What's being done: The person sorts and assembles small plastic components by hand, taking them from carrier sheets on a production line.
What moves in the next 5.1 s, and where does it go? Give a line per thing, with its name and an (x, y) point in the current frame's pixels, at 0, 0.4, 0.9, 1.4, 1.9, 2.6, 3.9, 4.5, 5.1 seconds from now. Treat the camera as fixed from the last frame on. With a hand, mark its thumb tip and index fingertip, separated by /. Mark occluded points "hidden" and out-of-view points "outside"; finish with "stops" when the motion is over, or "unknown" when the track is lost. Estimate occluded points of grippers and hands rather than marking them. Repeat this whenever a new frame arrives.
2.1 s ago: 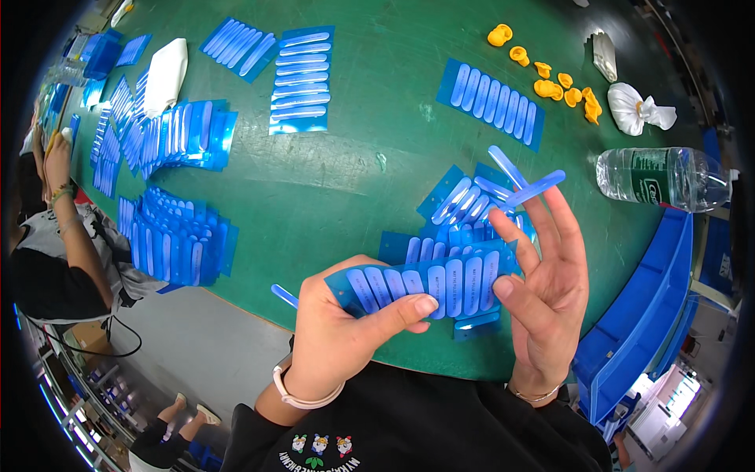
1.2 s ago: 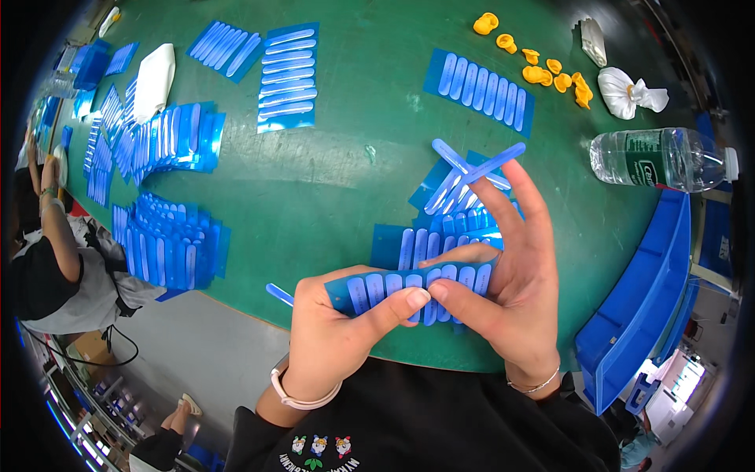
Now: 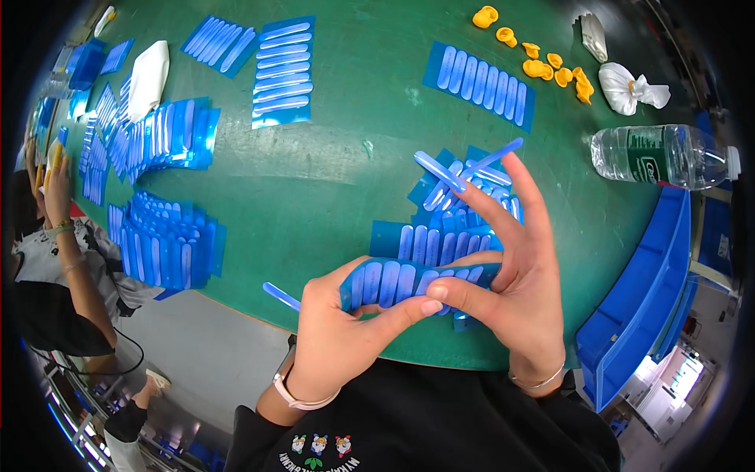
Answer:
blue carrier sheet full of strips: (415, 284) (419, 289) (414, 296) (417, 306) (423, 301) (416, 315) (419, 326) (413, 317) (425, 319)
blue plastic strip: (493, 158) (515, 153) (527, 155) (542, 169) (539, 165) (531, 170) (522, 165) (525, 169) (512, 172)
blue plastic strip: (440, 171) (459, 163) (472, 160) (481, 161) (489, 166) (477, 169) (456, 176) (456, 184) (447, 197)
left hand: (432, 301)/(420, 286) (429, 304)/(421, 288) (429, 306)/(414, 295) (421, 302)/(409, 295) (417, 316)/(416, 302) (415, 323)/(412, 313) (419, 337)/(420, 317) (413, 323)/(412, 314) (420, 343)/(413, 317)
right hand: (436, 282)/(511, 156) (440, 283)/(524, 156) (447, 284)/(536, 162) (456, 290)/(549, 176) (467, 276)/(551, 172) (457, 293)/(541, 177) (434, 306)/(536, 169) (428, 316)/(531, 170) (439, 315)/(515, 177)

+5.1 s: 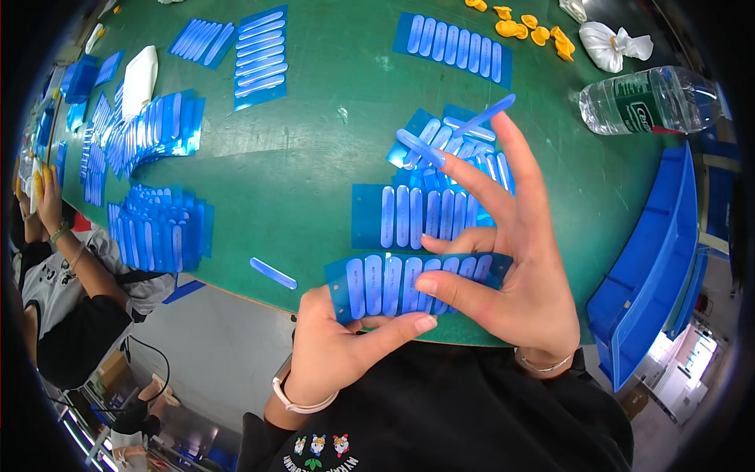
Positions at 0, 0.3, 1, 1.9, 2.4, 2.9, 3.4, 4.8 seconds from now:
blue carrier sheet full of strips: (413, 283) (412, 285) (414, 294) (393, 277) (395, 266) (413, 273) (373, 212) (443, 57)
blue plastic strip: (485, 116) (472, 127) (502, 116) (501, 118) (507, 111) (484, 138) (550, 81) (591, 28)
blue plastic strip: (420, 147) (417, 153) (439, 138) (434, 148) (434, 145) (426, 159) (483, 93) (569, 3)
left hand: (413, 315)/(404, 287) (425, 313)/(409, 294) (428, 314)/(414, 298) (416, 311)/(415, 291) (413, 301)/(414, 272) (416, 283)/(414, 260) (374, 246)/(385, 225) unknown
right hand: (428, 278)/(490, 121) (424, 282)/(478, 132) (436, 278)/(521, 123) (440, 268)/(519, 122) (443, 262)/(515, 120) (435, 278)/(508, 135) (476, 244)/(565, 87) (517, 82)/(594, 28)

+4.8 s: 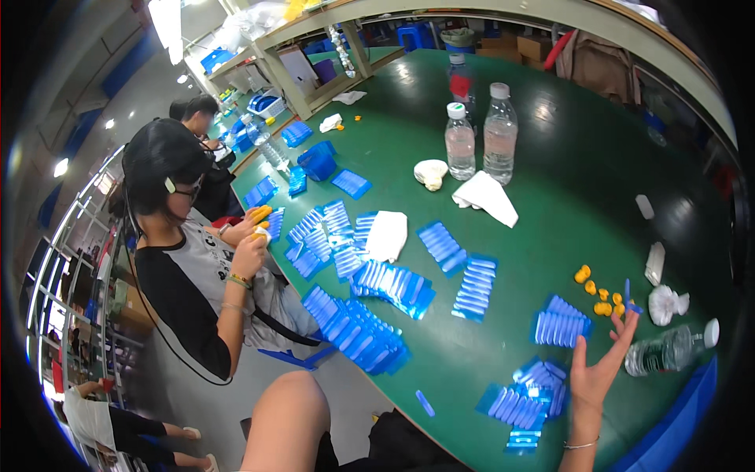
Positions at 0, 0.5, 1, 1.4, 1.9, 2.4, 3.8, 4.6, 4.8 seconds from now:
translucent blue carrier sheet: (514, 407) (514, 407) (514, 407) (514, 407) (514, 407) (510, 401) (502, 398) stops
blue plastic strip: (634, 308) (608, 401) (554, 377) (565, 370) (575, 362) (622, 365) (544, 384) (462, 369) (453, 369)
blue plastic strip: (628, 293) (593, 381) (553, 350) (551, 344) (558, 343) (600, 354) (455, 357) (408, 374) (399, 377)
blue plastic strip: hidden hidden (514, 401) (519, 395) (523, 391) (552, 389) (479, 412) stops
right hand: (585, 341)/(633, 310) (547, 421)/(607, 402) (505, 423)/(553, 372) (511, 415)/(549, 366) (521, 407)/(566, 365) (562, 402)/(624, 370) (491, 433)/(553, 387) (471, 431)/(481, 422) (490, 419)/(517, 395)

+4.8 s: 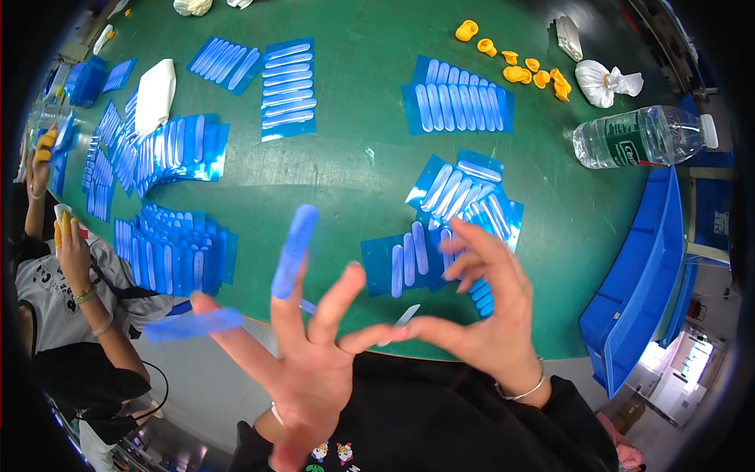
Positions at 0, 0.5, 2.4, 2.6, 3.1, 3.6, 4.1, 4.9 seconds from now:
translucent blue carrier sheet: (420, 260) (421, 264) (398, 151) (381, 167) (373, 172) (380, 221) (302, 232) (310, 266)
blue plastic strip: (294, 251) (309, 238) (281, 207) (252, 174) (289, 174) (283, 213) (223, 258) (272, 244)
blue plastic strip: (193, 324) (222, 227) (213, 194) (171, 186) (193, 174) (186, 205) (146, 265) (191, 243)
blue plastic strip: (402, 321) (320, 311) (314, 265) (316, 245) (355, 267) (370, 236) (385, 205) (385, 205)
blue plastic strip: hidden hidden (421, 216) (403, 233) (366, 234) (368, 272) (301, 304) (333, 312)
left hand: outside/(202, 279) (319, 307)/(231, 227) (275, 260)/(226, 195) (269, 237)/(202, 184) (342, 246)/(210, 177) (334, 274)/(201, 208) (272, 306)/(167, 259) (311, 313)/(196, 245)
right hand: (422, 300)/(449, 245) (445, 290)/(454, 241) (421, 167)/(414, 166) (409, 187)/(392, 174) (399, 227)/(402, 135) (378, 286)/(391, 254) (429, 272)/(413, 248) (369, 310)/(357, 287)

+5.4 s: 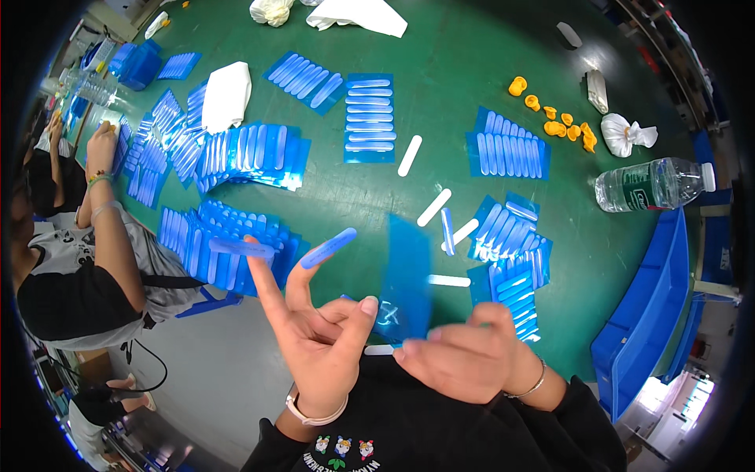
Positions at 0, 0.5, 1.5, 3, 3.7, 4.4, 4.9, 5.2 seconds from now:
translucent blue carrier sheet: (405, 281) (420, 309) hidden (402, 339) (396, 214) (444, 88) (448, 93) (448, 93)
blue plastic strip: (329, 248) (357, 235) hidden (302, 292) (312, 200) (288, 160) (301, 163) (273, 195)
blue plastic strip: (242, 248) (305, 210) (254, 277) (237, 301) (224, 220) (217, 176) (225, 195) (207, 231)
blue plastic strip: (382, 349) (425, 366) hidden (444, 308) (468, 164) (474, 89) (398, 222) (378, 252)
left hand: (363, 304)/(253, 245) (369, 288)/(305, 220) (306, 298)/(223, 254) (339, 330)/(249, 291) (341, 243)/(225, 203) (249, 239)/(228, 182) (202, 292)/(246, 186) (191, 324)/(219, 220)
right hand: (423, 350)/(406, 353) (432, 354)/(408, 354) (426, 219)/(429, 206) (431, 385)/(422, 405) (500, 165)/(471, 142) (497, 86)/(468, 87) (429, 261)/(411, 247) (419, 293)/(384, 284)

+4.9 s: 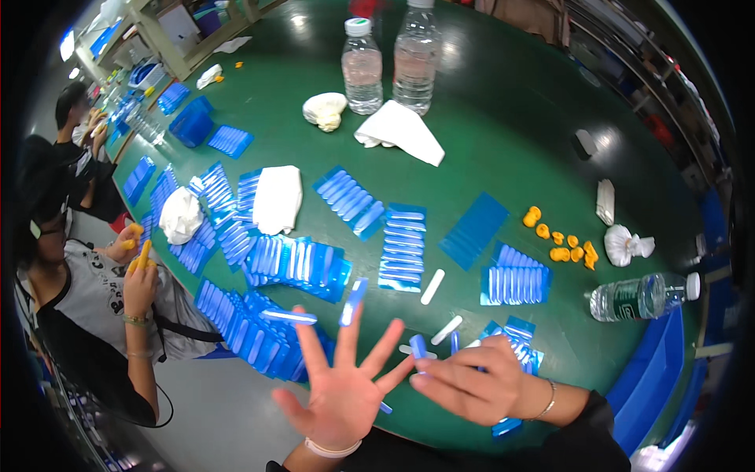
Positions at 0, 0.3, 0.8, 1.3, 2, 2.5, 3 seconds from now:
blue plastic strip: (353, 302) (327, 320) (279, 346) (240, 366) (275, 341) (292, 330) hidden
blue plastic strip: (289, 316) (270, 338) (225, 365) (191, 384) (231, 346) (245, 334) hidden
blue plastic strip: (419, 349) (402, 372) (350, 390) (302, 403) (329, 390) (345, 385) hidden
left hand: (268, 386)/(304, 308) (252, 404)/(278, 329) unknown
right hand: (438, 377)/(426, 371) (427, 398)/(402, 392) (544, 334)/(476, 308) (531, 302)/(468, 296) (523, 284)/(473, 277) (533, 277)/(487, 274) (502, 207)/(514, 200)

